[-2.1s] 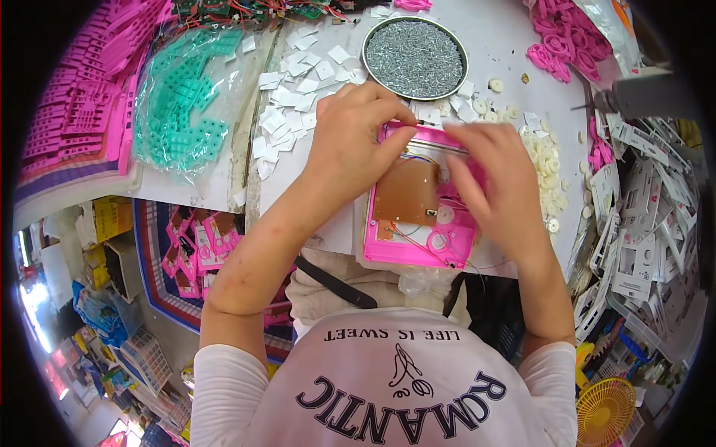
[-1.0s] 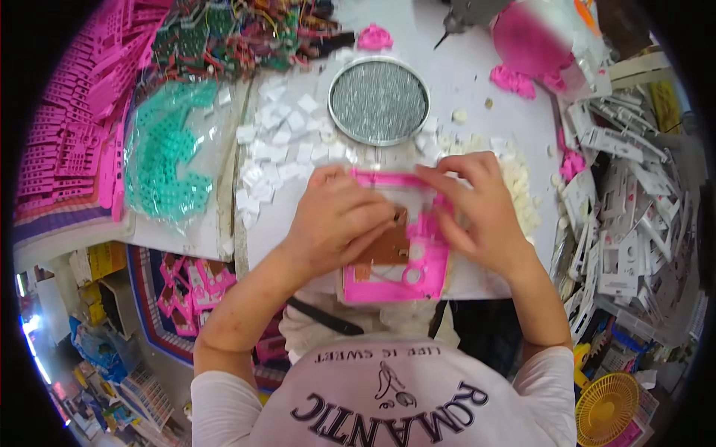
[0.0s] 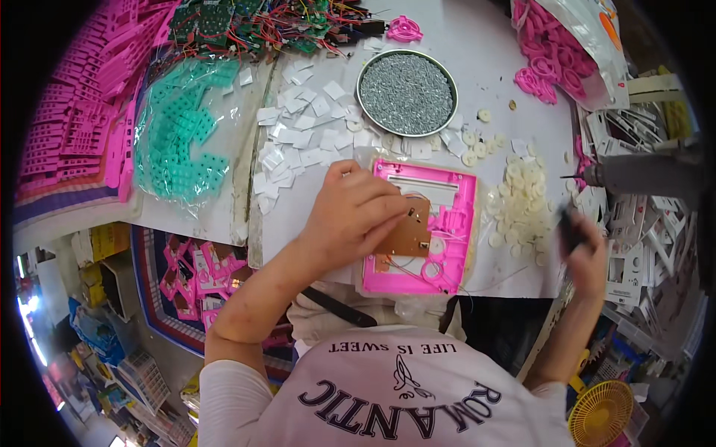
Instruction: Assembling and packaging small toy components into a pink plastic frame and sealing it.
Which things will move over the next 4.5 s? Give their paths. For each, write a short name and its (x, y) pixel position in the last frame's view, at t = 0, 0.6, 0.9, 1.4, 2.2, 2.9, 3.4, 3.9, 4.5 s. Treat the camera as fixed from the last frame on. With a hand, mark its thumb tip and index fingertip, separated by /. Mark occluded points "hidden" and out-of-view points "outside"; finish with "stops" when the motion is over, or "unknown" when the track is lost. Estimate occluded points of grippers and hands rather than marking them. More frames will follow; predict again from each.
black plastic slot mechanism: (572, 231) (447, 260) (419, 217) (431, 214) (419, 209) (416, 209) (420, 206) stops
gray electric screwdriver: (640, 175) (640, 175) (640, 175) (640, 175) (640, 175) (640, 175) (640, 175) (611, 125) (590, 255)
left hand: (398, 215)/(407, 207) (387, 199)/(391, 194) (390, 206)/(395, 198) (394, 210)/(403, 202) (396, 200)/(394, 192) (408, 182)/(401, 178) (411, 101)/(405, 98) (430, 107)/(416, 96) (427, 229)/(426, 214)
right hand: (574, 245)/(566, 211) (441, 291)/(436, 242) (437, 246)/(441, 193) (440, 229)/(438, 191) (438, 221)/(424, 192) (432, 222)/(425, 187) (464, 241)/(472, 191) (606, 123)/(572, 44) (537, 300)/(559, 210)

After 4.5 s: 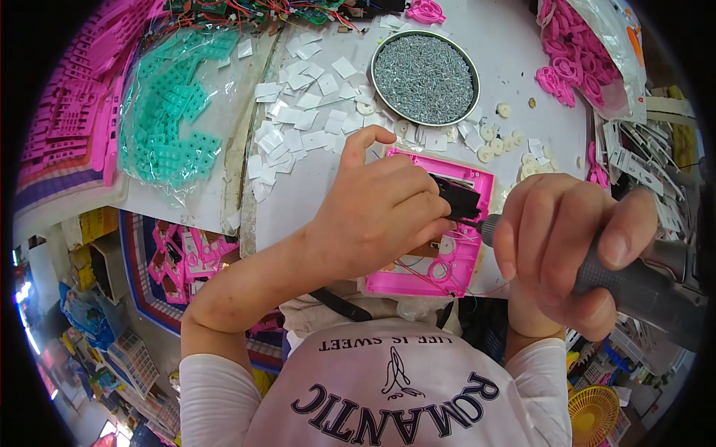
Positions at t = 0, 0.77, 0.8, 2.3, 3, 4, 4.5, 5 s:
black plastic slot mechanism: (450, 196) (428, 225) (428, 225) (430, 229) (441, 203) (439, 178) (455, 179) (455, 179)
gray electric screwdriver: (610, 274) (580, 290) (578, 289) (556, 324) (638, 139) (638, 139) (653, 215) (633, 260)
left hand: (440, 228)/(441, 213) (412, 249)/(409, 212) (414, 251)/(410, 214) (421, 249)/(418, 222) (422, 252)/(407, 187) (412, 228)/(423, 180) (437, 85)/(423, 77) (453, 217)/(457, 212)
right hand: (575, 336)/(614, 246) (522, 327)/(555, 249) (513, 326)/(546, 251) (435, 318)/(458, 269) (468, 220)/(466, 186) (468, 202)/(463, 167) (621, 302)/(628, 49) (633, 307)/(667, 166)

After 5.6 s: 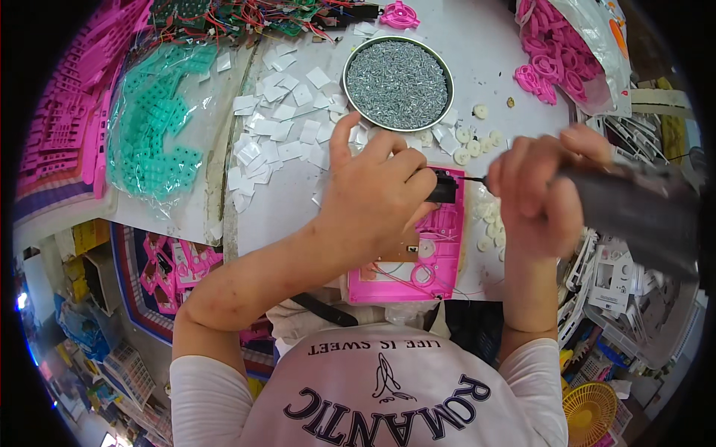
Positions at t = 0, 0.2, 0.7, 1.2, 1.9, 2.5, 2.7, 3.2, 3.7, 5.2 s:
pink toy frame with brown circuit board: (408, 237) (407, 238) (361, 239) hidden hidden hidden hidden hidden hidden hidden
black plastic slot mechanism: (436, 187) (436, 187) (330, 192) hidden hidden hidden hidden hidden hidden hidden
gray electric screwdriver: (610, 207) (594, 185) (642, 95) stops
round pink plastic button piece: hidden hidden hidden (573, 123) (426, 256) (417, 243) (424, 244) (423, 244) (425, 242) (417, 244)
empty pink toy frame with keypad holes: hidden hidden hidden hidden hidden (71, 168) (71, 168) (79, 162) (78, 152) (340, 239)
left hand: (424, 210)/(428, 186) (421, 209)/(424, 187) (318, 224)/(324, 182) (258, 298)/(261, 261) (402, 273)/(401, 252) (383, 299)/(407, 260) (148, 74)/(141, 67) (119, 109)/(114, 103) (139, 79)/(133, 76) (310, 244)/(269, 162)
right hand: (564, 201)/(569, 118) (504, 168)/(513, 132) (565, 81)/(553, 46) (560, 122)/(565, 109) (435, 248)/(443, 235) (433, 262)/(434, 251) (435, 262)/(435, 253) (435, 261)/(436, 252) (433, 258)/(434, 250) (575, 232)/(587, 212)

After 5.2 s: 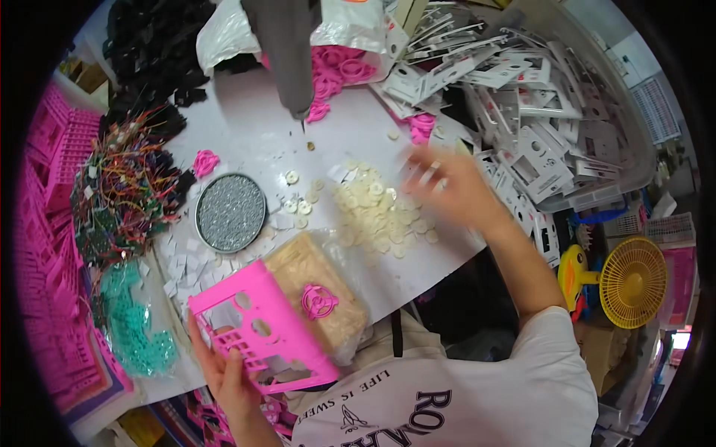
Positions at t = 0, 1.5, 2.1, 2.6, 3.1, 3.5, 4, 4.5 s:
empty pink toy frame with keypad holes: (263, 332) (264, 290) (263, 303) (262, 305) (264, 306) (265, 310) (271, 316) (231, 305)
white printed faceplate: hidden (236, 326) (273, 314) (275, 319) (277, 319) (276, 324) (272, 334) (234, 313)
left hand: (240, 346)/(199, 313) (272, 345)/(174, 318) (297, 334)/(211, 301) (298, 338)/(214, 308) (300, 338)/(218, 308) (298, 339)/(218, 310) (295, 344)/(221, 312) (251, 327)/(176, 312)
right hand: (423, 188)/(419, 163) (301, 277)/(281, 268) (289, 287)/(275, 284) (288, 287)/(276, 277) (284, 295)/(272, 284) (278, 305)/(273, 289) (278, 338)/(260, 310) (300, 347)/(271, 310)

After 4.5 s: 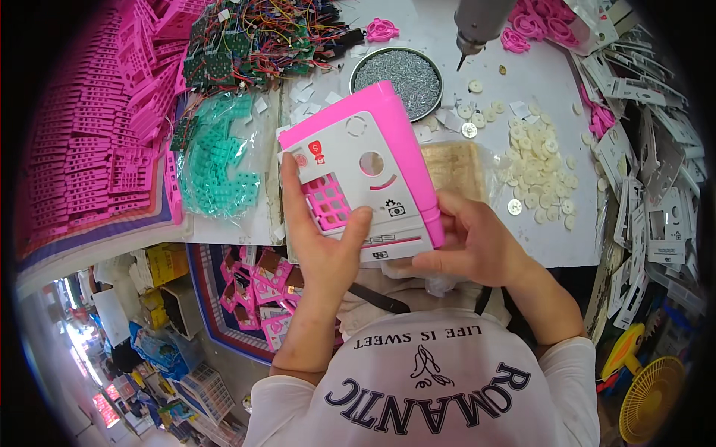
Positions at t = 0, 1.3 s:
left hand: (367, 208)/(284, 157) (288, 170)/(284, 145)

